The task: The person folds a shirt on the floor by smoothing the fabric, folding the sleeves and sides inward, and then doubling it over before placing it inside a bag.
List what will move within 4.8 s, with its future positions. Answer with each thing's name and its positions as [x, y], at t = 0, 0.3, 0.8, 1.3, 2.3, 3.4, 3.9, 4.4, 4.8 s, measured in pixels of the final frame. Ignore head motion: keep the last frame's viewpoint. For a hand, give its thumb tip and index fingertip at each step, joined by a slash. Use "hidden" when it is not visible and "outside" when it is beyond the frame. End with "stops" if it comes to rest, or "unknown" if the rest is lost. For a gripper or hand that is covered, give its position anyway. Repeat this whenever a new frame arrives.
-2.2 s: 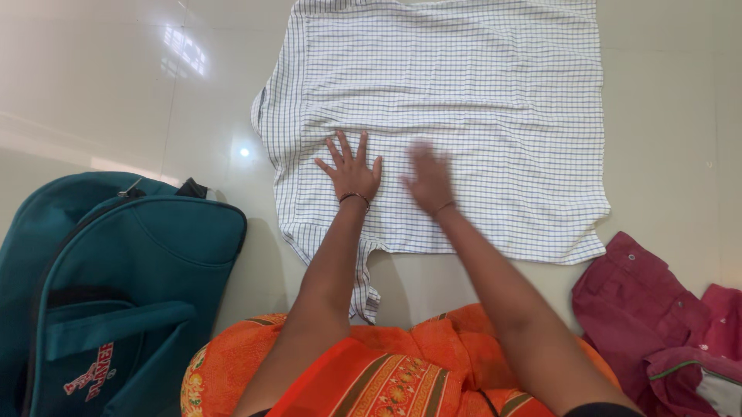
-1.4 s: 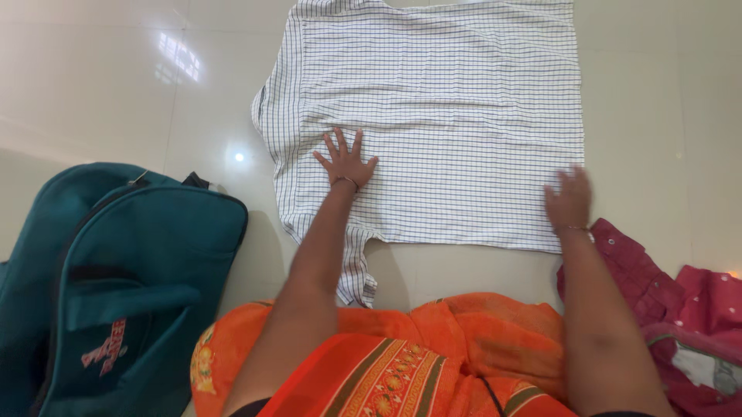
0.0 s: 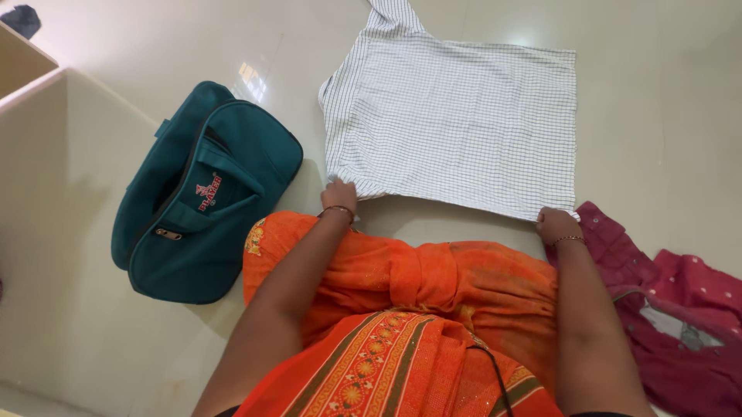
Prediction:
left hand: [351, 197]/[349, 192] [322, 192]/[321, 193] [313, 149]/[310, 150] [354, 78]/[348, 60] [313, 168]/[307, 165] [376, 156]/[378, 148] [391, 177]/[402, 160] [389, 175]/[402, 160] [387, 172]/[399, 157]
right hand: [538, 221]/[538, 220] [545, 235]/[545, 239] [555, 213]/[548, 212] [563, 155]/[557, 156] [555, 221]/[572, 202] [492, 190]/[497, 173] [466, 195]/[467, 173] [507, 178]/[517, 161] [481, 183]/[484, 163]

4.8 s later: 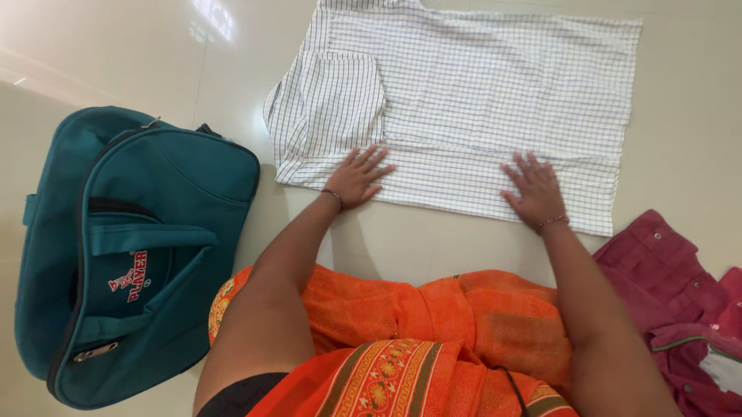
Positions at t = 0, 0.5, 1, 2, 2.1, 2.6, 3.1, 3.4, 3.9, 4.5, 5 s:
white checked shirt: [454, 114] [460, 113] [457, 116] [452, 114] [453, 112] [449, 112] [447, 113] [448, 113] [445, 120] [447, 126] [453, 148]
left hand: [382, 186]/[394, 165] [304, 149]/[302, 124] [397, 178]/[407, 154] [398, 176]/[409, 152] [398, 175]/[408, 151] [394, 175]/[405, 151] [396, 175]/[406, 152] [394, 177]/[403, 153] [335, 197]/[343, 175] [346, 213]/[348, 189] [352, 199]/[347, 173]
right hand: [499, 192]/[503, 165] [513, 192]/[516, 167] [512, 191]/[514, 167] [584, 199]/[612, 177] [583, 192]/[618, 173] [508, 192]/[516, 161] [543, 190]/[565, 163] [530, 192]/[545, 164] [534, 192]/[545, 164] [531, 212]/[537, 205] [535, 225]/[541, 213]

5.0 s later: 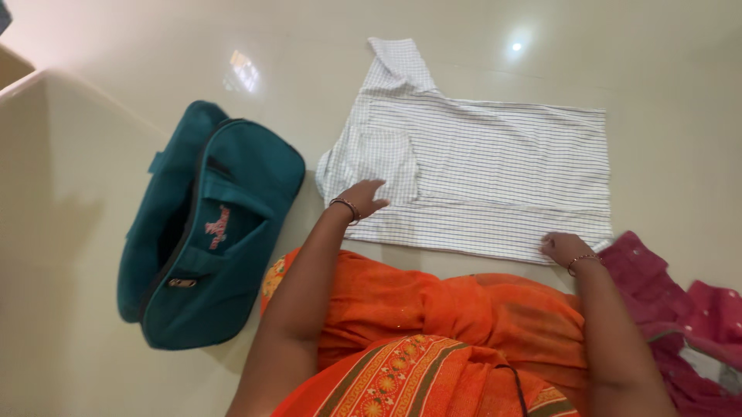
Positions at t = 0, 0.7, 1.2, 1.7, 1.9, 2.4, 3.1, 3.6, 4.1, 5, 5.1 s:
white checked shirt: [470, 176] [479, 181] [479, 181] [478, 167] [481, 169] [475, 169] [483, 168] [474, 178] [460, 185] [467, 190] [466, 188]
maroon buttoned garment: [667, 336] [667, 336] [667, 336] [667, 336] [667, 336] [667, 336] [667, 336] [667, 336] [667, 336] [708, 367] [704, 364]
left hand: [383, 209]/[379, 189] [379, 217]/[373, 205] [376, 161]/[374, 176] [377, 176]/[358, 177] [369, 184]/[354, 176] [363, 173]/[353, 164] [382, 192]/[384, 184] [386, 226]/[380, 222] [363, 222]/[356, 222] [369, 222]/[359, 223] [369, 221]/[359, 223]
right hand: [536, 249]/[542, 241] [413, 169]/[421, 146] [415, 155]/[417, 153] [412, 202]/[410, 201] [417, 208]/[416, 206] [418, 218]/[417, 210] [420, 212]/[418, 197] [496, 254]/[499, 246] [501, 249]/[504, 243] [633, 300]/[642, 299] [632, 286]/[640, 282]

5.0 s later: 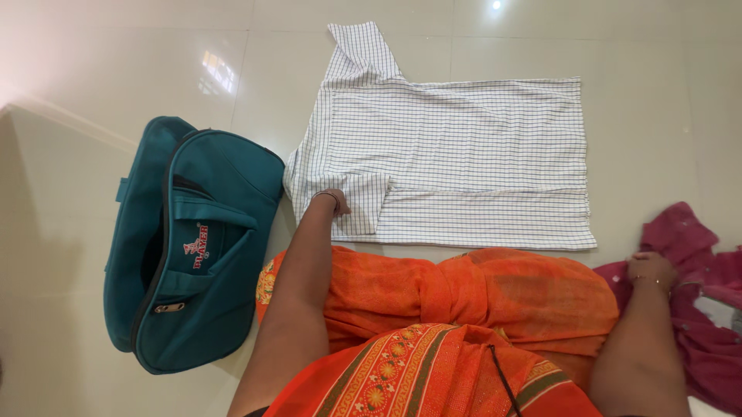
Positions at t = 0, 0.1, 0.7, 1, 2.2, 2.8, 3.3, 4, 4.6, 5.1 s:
white checked shirt: [441, 164] [439, 163] [437, 167] [434, 161] [421, 158] [413, 158] [414, 167] [413, 174] [417, 181] [419, 188]
maroon buttoned garment: [693, 301] [689, 299] [672, 262] stops
left hand: [348, 213]/[338, 216] [348, 212]/[338, 215] [353, 205]/[342, 203] [358, 187]/[361, 170] [361, 200]/[363, 165] [375, 185]/[359, 162] [368, 152]/[373, 128] [363, 148]/[357, 132] [333, 127]/[322, 115] [348, 209]/[333, 211]
right hand: [616, 248]/[624, 245] [613, 234]/[620, 230] [572, 233]/[580, 229] [520, 176]/[523, 169] [380, 74]/[385, 65] [366, 102]/[357, 90] [453, 113]/[448, 112] [507, 95]/[500, 92] [532, 155]/[524, 143] [532, 196]/[533, 184]

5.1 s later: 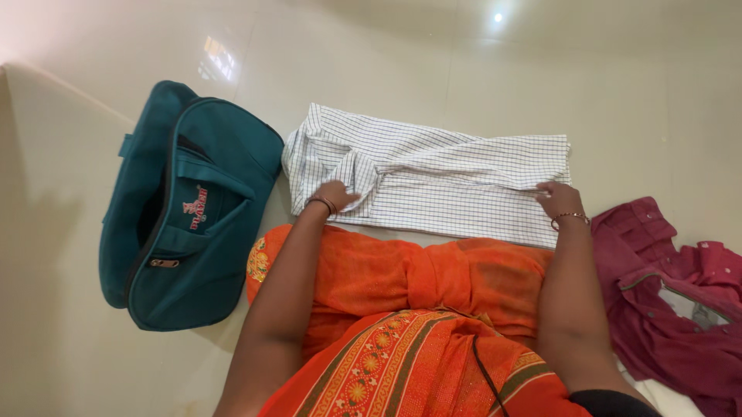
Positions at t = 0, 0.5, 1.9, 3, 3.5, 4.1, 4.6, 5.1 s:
left hand: [359, 196]/[342, 198] [347, 191]/[333, 157] [344, 186]/[327, 171] [316, 120]/[298, 110] [317, 127]/[316, 122] [319, 121]/[317, 103] [398, 159]/[397, 136] [398, 157]/[397, 133]
right hand: [537, 197]/[537, 187] [539, 177]/[553, 168] [551, 160]/[567, 160] [547, 158]/[551, 153] [560, 158]/[564, 152] [559, 154]/[565, 144] [429, 170]/[434, 144] [505, 149]/[530, 131]

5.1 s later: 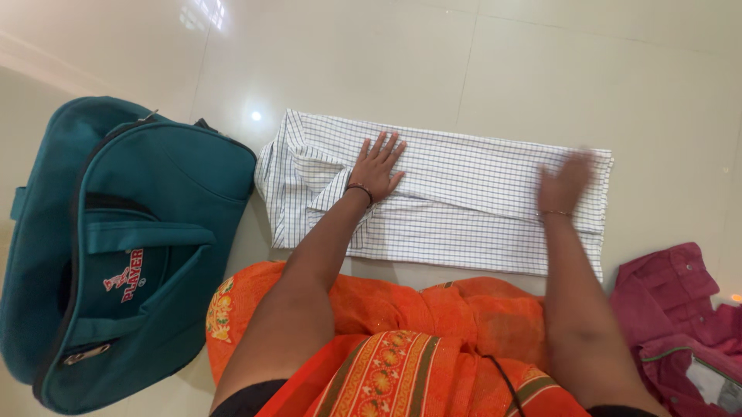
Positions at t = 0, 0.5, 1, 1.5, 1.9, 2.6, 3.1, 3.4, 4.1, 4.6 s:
left hand: [403, 173]/[404, 143] [385, 152]/[374, 124] [333, 126]/[301, 106] [372, 136]/[357, 106] [421, 176]/[417, 146] [416, 173]/[414, 144] [416, 172]/[414, 143] [415, 172]/[414, 143] [415, 171]/[413, 142] [380, 148]/[365, 122]
right hand: [532, 166]/[567, 147] [467, 173]/[485, 146] [466, 175]/[485, 148] [465, 173]/[482, 147] [449, 181]/[465, 153] [557, 181]/[584, 167] [426, 184]/[435, 155] [534, 170]/[558, 150] [444, 176]/[456, 148] [445, 176]/[457, 150]

